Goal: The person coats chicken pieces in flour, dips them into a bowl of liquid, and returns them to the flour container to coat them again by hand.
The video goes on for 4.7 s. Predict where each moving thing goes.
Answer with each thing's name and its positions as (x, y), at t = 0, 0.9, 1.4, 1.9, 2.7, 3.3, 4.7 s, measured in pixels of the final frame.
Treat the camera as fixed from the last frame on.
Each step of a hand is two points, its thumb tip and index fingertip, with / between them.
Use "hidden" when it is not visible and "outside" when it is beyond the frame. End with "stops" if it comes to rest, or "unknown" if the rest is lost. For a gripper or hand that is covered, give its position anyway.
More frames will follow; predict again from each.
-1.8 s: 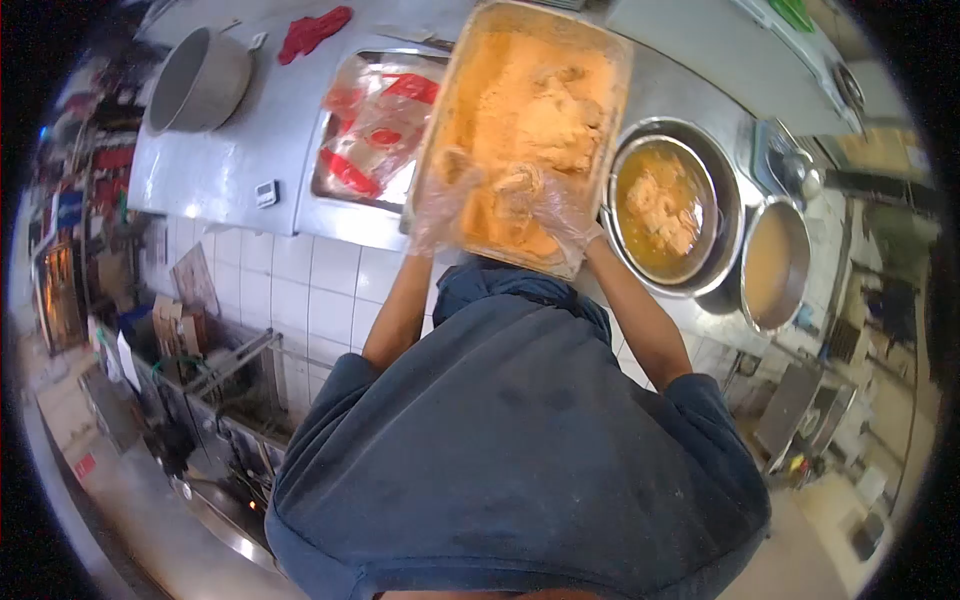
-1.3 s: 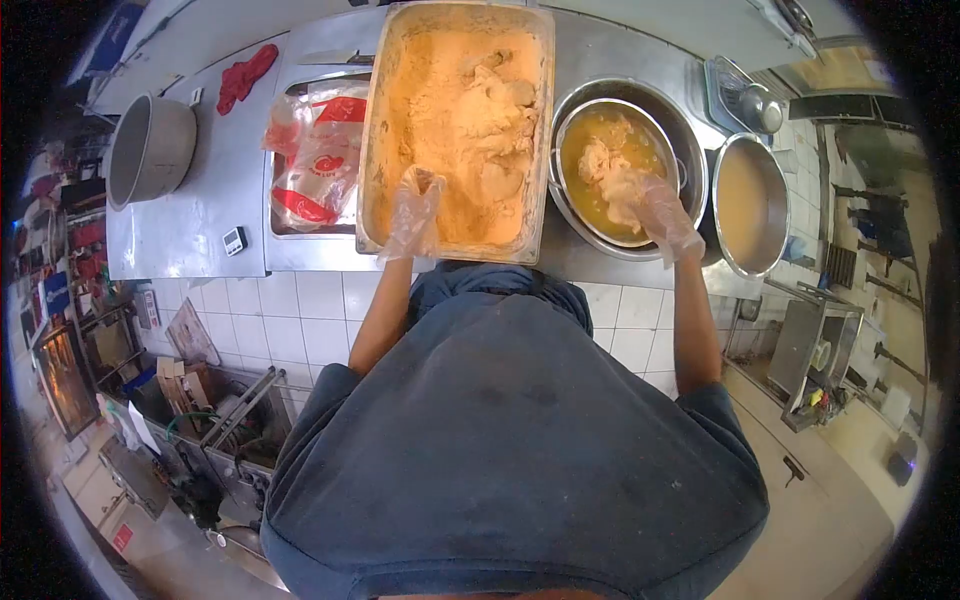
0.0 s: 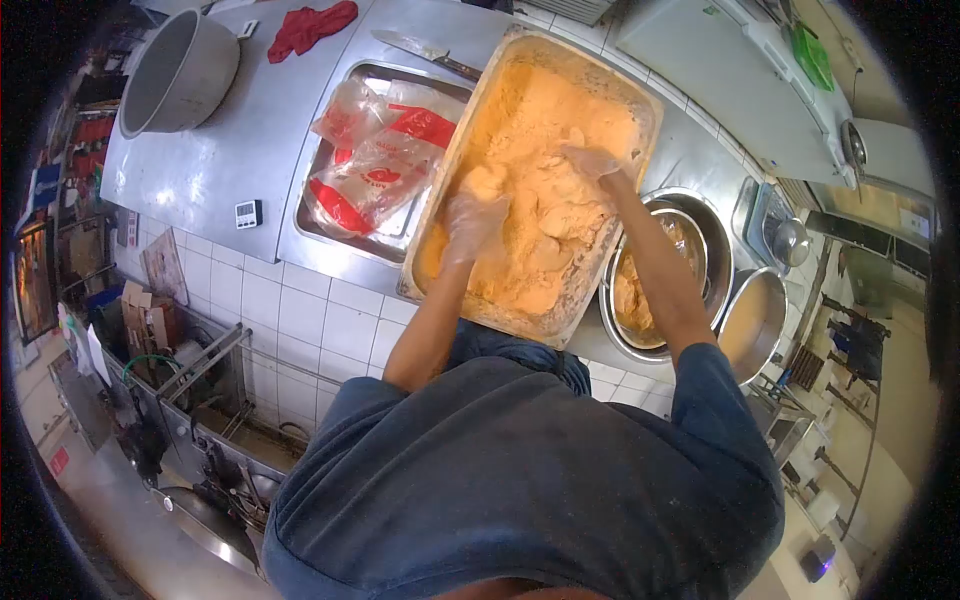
flour-coated chicken pieces: (549, 198) (519, 225) (533, 243) (525, 249) (553, 261) (563, 266) (512, 261)
left hand: (512, 190)/(498, 174) (491, 227)/(489, 210) (500, 225)/(508, 200) (494, 245)/(490, 214) (553, 186)/(539, 179) (710, 292)/(699, 283) (504, 217)/(514, 224)
right hand: (561, 152)/(564, 155) (551, 223)/(568, 216) (547, 255)/(547, 212) (536, 263)/(545, 242) (596, 265)/(597, 248) (706, 289)/(714, 287) (538, 245)/(533, 215)

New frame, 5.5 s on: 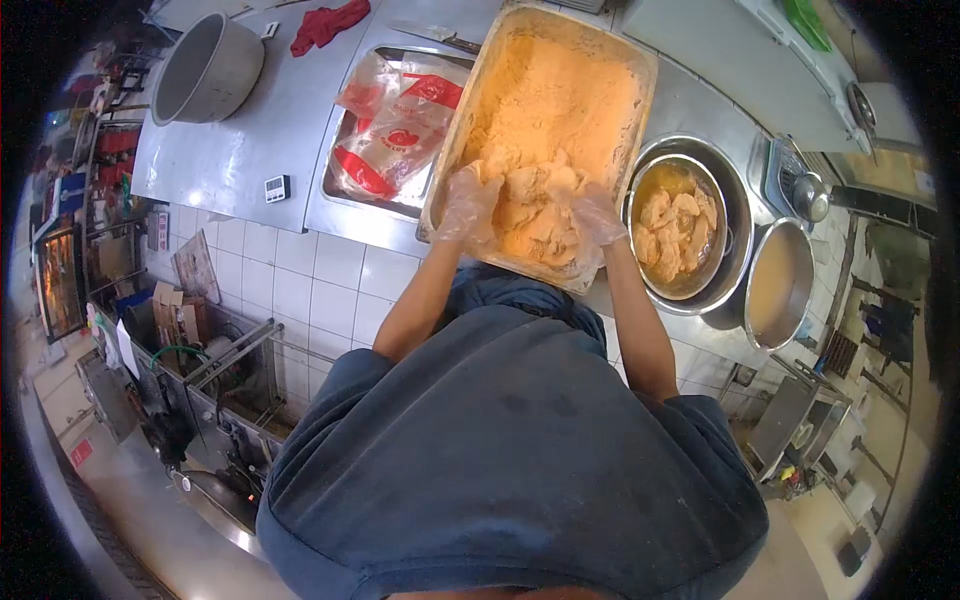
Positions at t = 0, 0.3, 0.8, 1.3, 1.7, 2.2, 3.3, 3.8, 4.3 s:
flour-coated chicken pieces: (533, 207) (543, 203) (534, 200) (539, 206) (552, 199) (563, 219) (536, 202) (543, 209) (570, 234)
left hand: (502, 184)/(481, 163) (511, 175)/(491, 139) (512, 176)/(500, 158) (503, 154)/(495, 137) (544, 171)/(532, 138) (549, 206)/(536, 169) (524, 178)/(525, 161) (506, 196)/(496, 170) (503, 156)/(494, 129)
right hand: (558, 193)/(569, 197) (565, 199)/(582, 187) (556, 187)/(554, 166) (560, 182)/(563, 153) (563, 193)/(559, 161) (693, 235)/(710, 225) (551, 183)/(548, 160) (560, 192)/(561, 176) (677, 209)/(690, 195)

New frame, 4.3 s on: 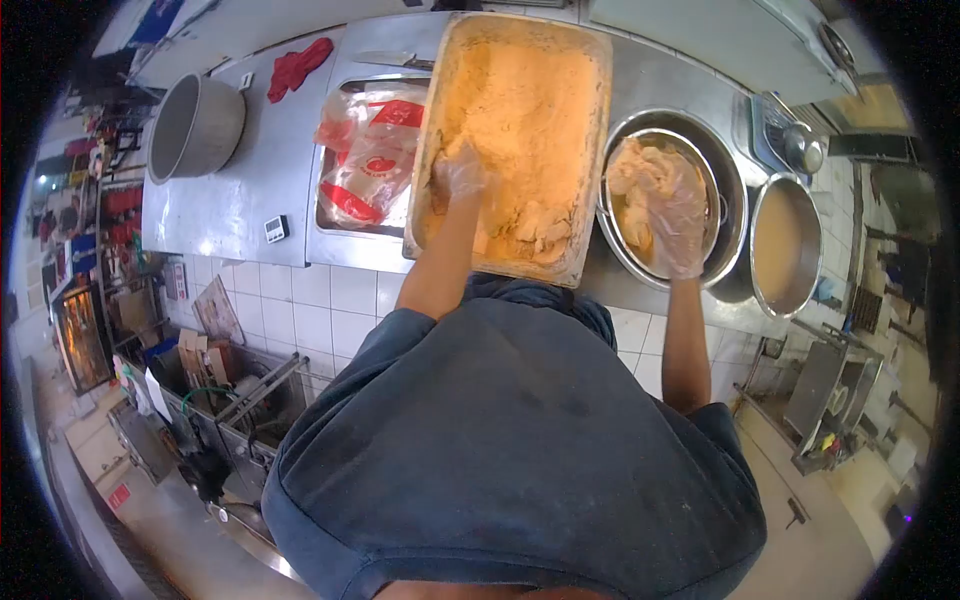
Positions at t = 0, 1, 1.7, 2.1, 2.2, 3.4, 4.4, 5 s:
flour-coated chicken pieces: (540, 228) (531, 179) (538, 229) (509, 225) (505, 225) (507, 195) (507, 210) (495, 187)
left hand: (478, 165)/(465, 140) (514, 185)/(501, 163) (516, 220)/(496, 199) (493, 211)/(490, 197) (479, 204)/(480, 194) (507, 206)/(502, 187) (496, 207)/(480, 194) (482, 194)/(473, 172)
right hand: (644, 181)/(656, 165) (538, 177)/(533, 164) (637, 182)/(647, 161) (537, 228)/(536, 214) (533, 231)/(535, 219) (511, 196)/(512, 168) (528, 227)/(531, 221) (538, 207)/(532, 187)

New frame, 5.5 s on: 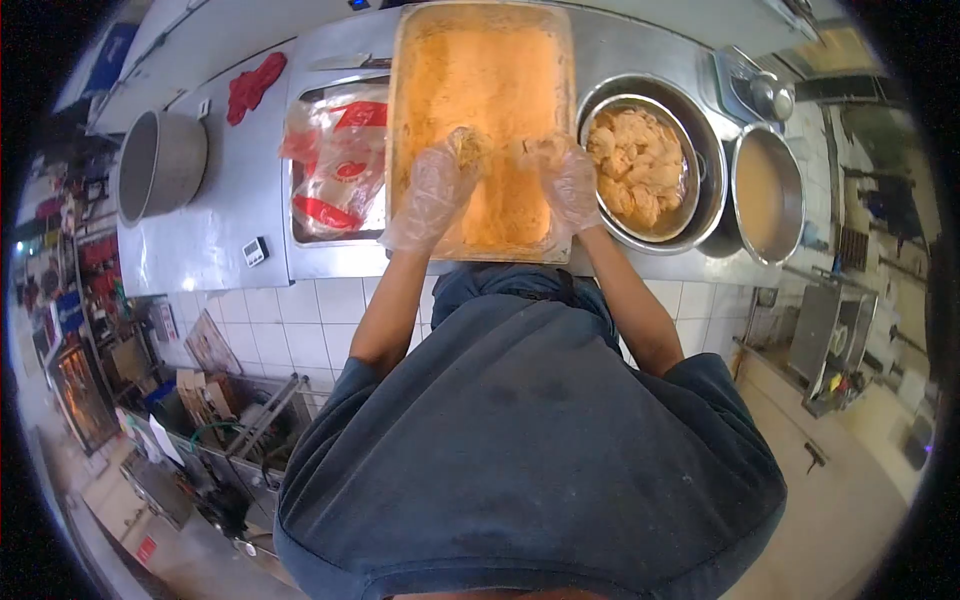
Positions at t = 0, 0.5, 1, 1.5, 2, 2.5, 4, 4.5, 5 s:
flour-coated chicken pieces: (498, 150) (677, 169) (689, 172) (648, 149) (647, 154) (640, 152) (663, 164) (645, 159) (653, 165)
left hand: (484, 160)/(472, 149) (683, 166)/(683, 145) (673, 157)/(656, 135) (663, 181)/(652, 149) (659, 173)/(654, 153) (636, 165)/(624, 152) (662, 177)/(658, 165) (640, 178)/(641, 147) (655, 160)/(658, 138)
right hand: (549, 157)/(550, 144) (682, 195)/(687, 175) (720, 197)/(721, 182) (646, 171)/(648, 158) (662, 157)/(663, 149) (645, 147)/(644, 140) (674, 163)/(681, 148) (649, 157)/(652, 135) (675, 161)/(679, 162)

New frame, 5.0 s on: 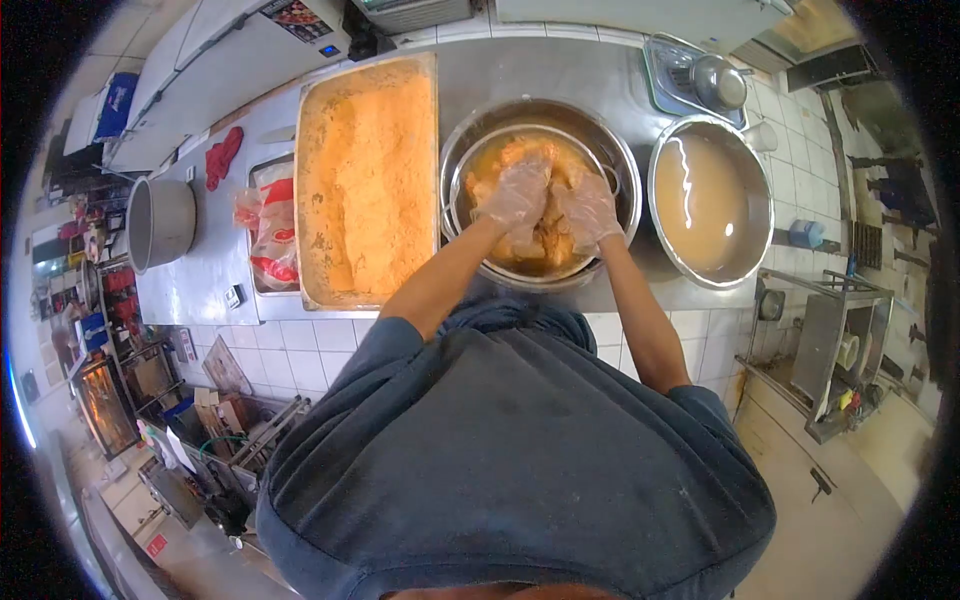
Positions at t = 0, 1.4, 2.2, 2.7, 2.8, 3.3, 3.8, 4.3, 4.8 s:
flour-coated chicken pieces: (537, 195) (511, 206) (530, 196) (529, 193) (530, 189) (527, 185) (539, 197) (525, 189) (525, 197)
left hand: (540, 189)/(545, 164) (528, 240)/(522, 220) (545, 248)/(529, 239) (531, 244)/(525, 243) (533, 240)/(528, 238) (541, 229)/(530, 231) (544, 231)/(538, 214) (503, 215)/(491, 191) (516, 218)/(508, 208)
right hand: (558, 187)/(569, 186) (535, 189)/(566, 156) (553, 181)/(595, 158) (560, 234)/(567, 230) (557, 235)/(565, 231) (548, 200)/(566, 176) (568, 197)/(587, 175) (531, 184)/(537, 163) (511, 192)/(514, 181)

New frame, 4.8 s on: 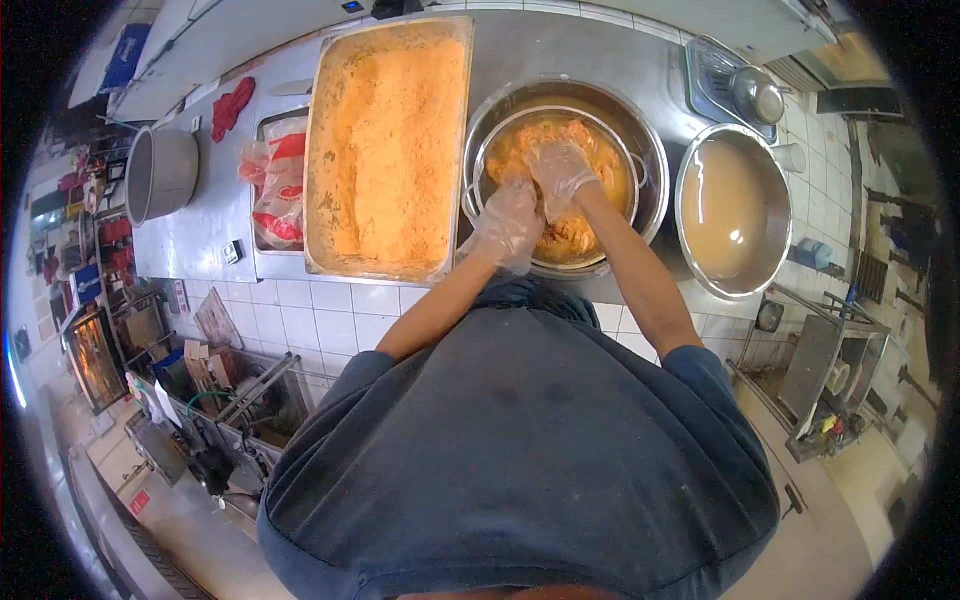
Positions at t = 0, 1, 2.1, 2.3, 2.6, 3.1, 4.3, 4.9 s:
flour-coated chicken pieces: (552, 180) (557, 161) (557, 166) (561, 165) (562, 172) (560, 161) (556, 169) (568, 173)
left hand: (542, 201)/(533, 189) (558, 192)/(557, 176) (569, 208)/(574, 191) (568, 209)/(569, 196) (555, 245)/(557, 234) (560, 219)/(554, 215) (523, 218)/(527, 199) (527, 186)/(530, 173)
right hand: (537, 172)/(541, 161) (583, 189)/(590, 176) (608, 201)/(611, 188) (588, 223)/(592, 219) (577, 243)/(578, 241) (581, 219)/(584, 216) (559, 224)/(559, 217) (550, 211)/(552, 204)

